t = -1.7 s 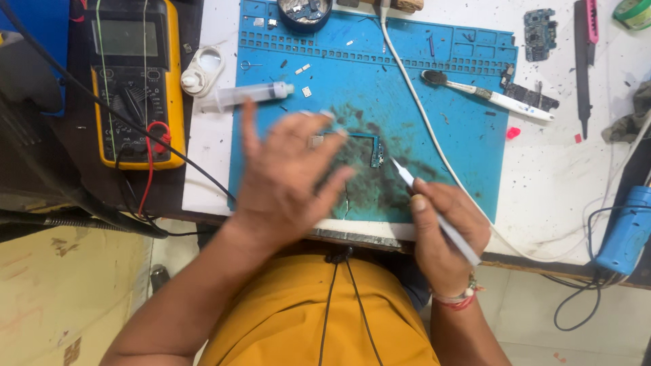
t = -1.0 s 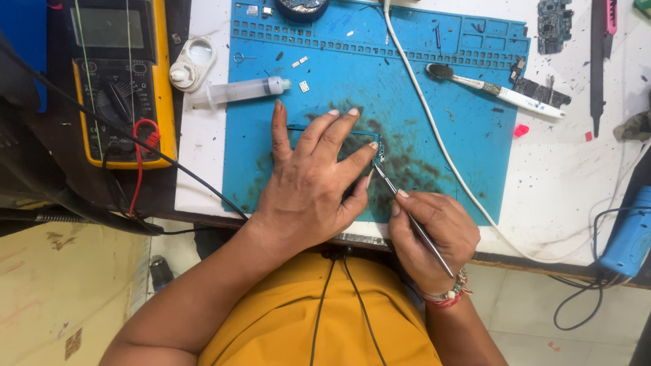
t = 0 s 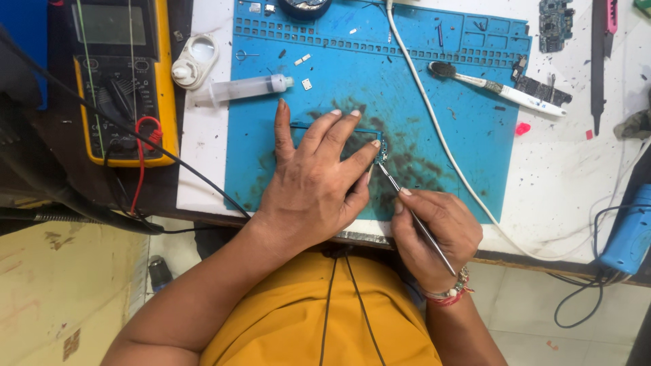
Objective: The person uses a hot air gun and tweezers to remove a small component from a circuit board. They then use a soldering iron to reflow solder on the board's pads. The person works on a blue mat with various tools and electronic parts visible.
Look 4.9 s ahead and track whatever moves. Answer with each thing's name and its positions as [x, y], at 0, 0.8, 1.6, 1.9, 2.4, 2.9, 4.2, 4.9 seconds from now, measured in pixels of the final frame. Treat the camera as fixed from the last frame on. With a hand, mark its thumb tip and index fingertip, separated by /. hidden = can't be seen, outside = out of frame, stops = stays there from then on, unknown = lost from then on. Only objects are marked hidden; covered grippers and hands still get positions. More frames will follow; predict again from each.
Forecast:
teal circuit board with long narrow arm: [361, 130] [322, 137] [330, 103] stops
left hand: [367, 179]/[373, 146] [327, 190]/[313, 157] [323, 164]/[333, 139] [350, 190]/[346, 173] [355, 192]/[351, 168] stops
right hand: [402, 202]/[404, 192] [417, 202]/[425, 191] [409, 198]/[419, 188] [401, 196]/[408, 183] [392, 195]/[398, 190] stops

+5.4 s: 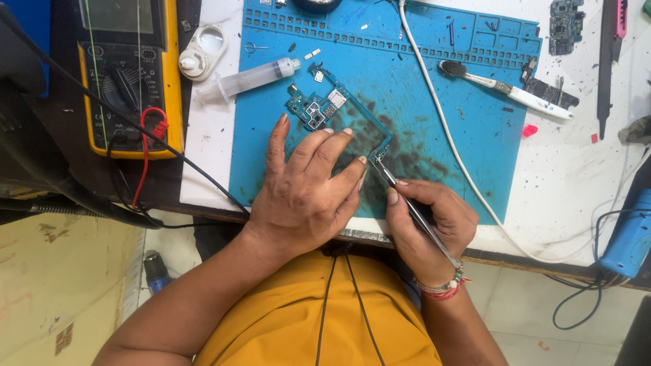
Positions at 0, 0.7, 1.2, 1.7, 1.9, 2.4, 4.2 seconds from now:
metal tweezers: [417, 211] [417, 211] [417, 212] [419, 212] [418, 212] [418, 212] [551, 17]
left hand: [359, 185]/[359, 161] [359, 184]/[359, 161] [359, 183]/[359, 162] [359, 184]/[359, 161] [359, 184]/[360, 162] [359, 184]/[360, 160] [358, 203]/[361, 183]
right hand: [396, 191]/[403, 185] [395, 191]/[403, 185] [398, 191]/[405, 185] [397, 191]/[404, 185] [397, 191]/[404, 187] [398, 190]/[405, 185] outside

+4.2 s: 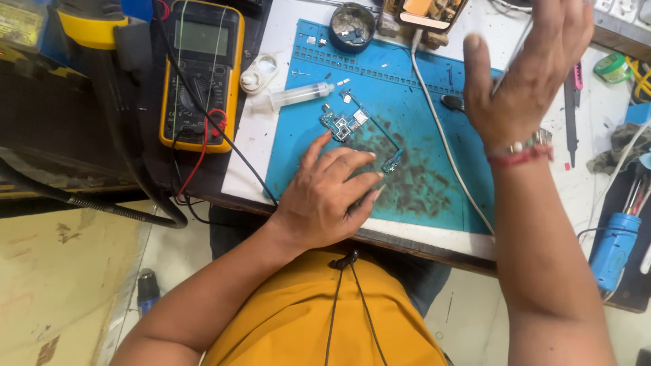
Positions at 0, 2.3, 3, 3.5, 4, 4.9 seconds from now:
metal tweezers: [512, 59] [515, 92] stops
gray-handled soldering iron: hidden hidden [490, 196] [447, 229] stops
left hand: [374, 195]/[377, 178] [273, 45]/outside [385, 203]/[385, 187] [379, 183]/[378, 167] stops
right hand: [466, 31]/outside [379, 108]/[425, 49] [489, 180]/[488, 174] [422, 203]/[430, 197] stops

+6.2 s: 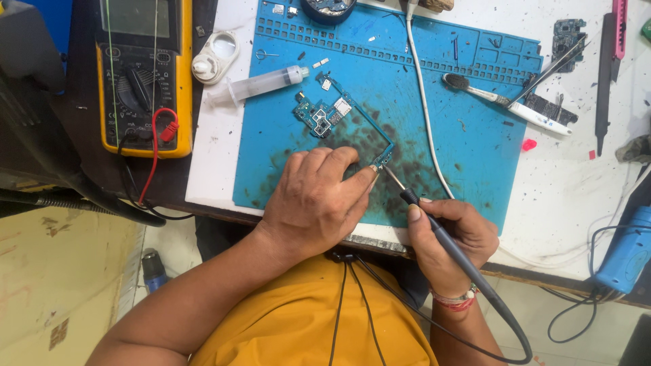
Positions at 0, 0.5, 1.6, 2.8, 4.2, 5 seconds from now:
right hand: [418, 205]/[427, 203] [418, 205]/[427, 203] [418, 205]/[428, 203] [417, 206]/[428, 204] [415, 213]/[425, 202] [400, 208]/[412, 206]

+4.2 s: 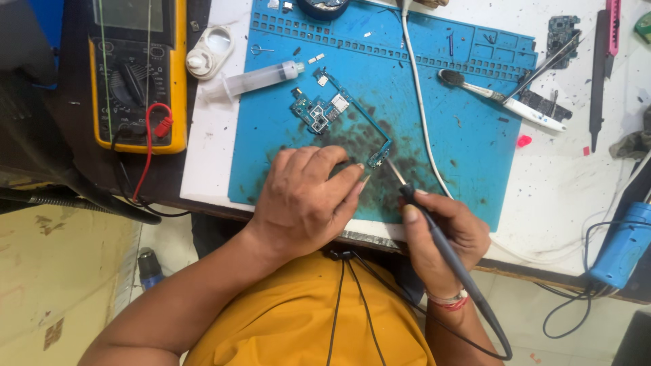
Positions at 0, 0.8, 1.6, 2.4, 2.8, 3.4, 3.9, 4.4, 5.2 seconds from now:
teal circuit board with long narrow arm: [343, 104] [342, 104] [342, 103] [342, 103] [341, 102] [361, 124] [351, 125] [365, 127] [366, 126]
left hand: [360, 187]/[359, 167] [360, 189]/[361, 163] [359, 189]/[361, 162] [360, 189]/[362, 163] [359, 188]/[361, 163] [349, 131]/[356, 100] [349, 143]/[340, 128] [379, 144]/[379, 123] [377, 144]/[375, 124]
right hand: [412, 209]/[422, 198] [397, 203]/[409, 201] [397, 204]/[408, 201] [397, 202]/[408, 199] [406, 203]/[417, 200] [409, 205]/[420, 201] [404, 203]/[416, 198] [406, 199]/[418, 197] [400, 200]/[415, 197]

